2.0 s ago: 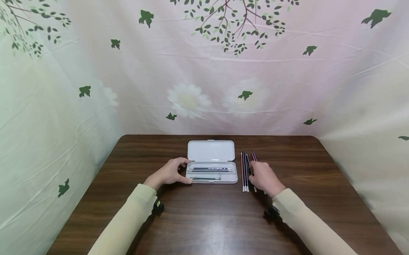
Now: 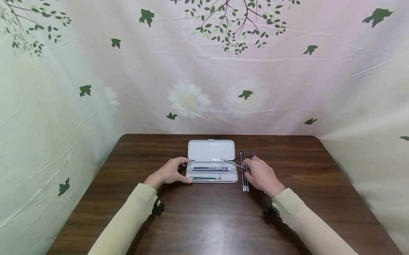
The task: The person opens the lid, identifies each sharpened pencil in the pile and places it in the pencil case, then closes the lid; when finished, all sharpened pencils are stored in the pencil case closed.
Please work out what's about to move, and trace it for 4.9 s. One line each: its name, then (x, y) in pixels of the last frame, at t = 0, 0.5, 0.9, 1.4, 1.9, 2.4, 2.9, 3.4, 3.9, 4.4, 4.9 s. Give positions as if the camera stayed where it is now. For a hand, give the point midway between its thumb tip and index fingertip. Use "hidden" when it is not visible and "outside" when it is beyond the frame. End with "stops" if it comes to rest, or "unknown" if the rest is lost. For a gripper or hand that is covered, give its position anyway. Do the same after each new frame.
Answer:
dark blue sharpened pencil: (241, 167) (229, 165) (221, 165) (213, 165) stops
right hand: (250, 171) (239, 166) (230, 166) (220, 165) (216, 165) (222, 168) (234, 169) (247, 169) stops

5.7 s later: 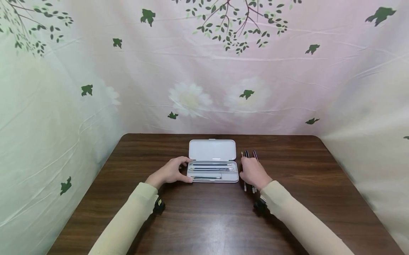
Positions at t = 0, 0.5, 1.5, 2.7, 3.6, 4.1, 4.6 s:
red sharpened pencil: (243, 171) (245, 169) (235, 161) (211, 166) stops
right hand: (247, 171) (249, 172) (240, 166) (214, 166) (237, 158) stops

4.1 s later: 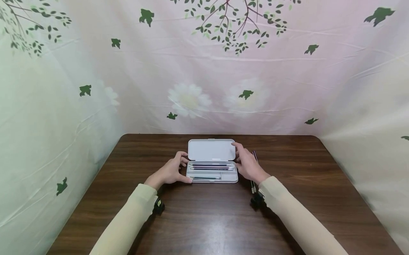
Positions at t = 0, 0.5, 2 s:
white hinged pencil case: (212, 162) (212, 165) (212, 171)
right hand: (237, 154) (237, 156) (236, 171)

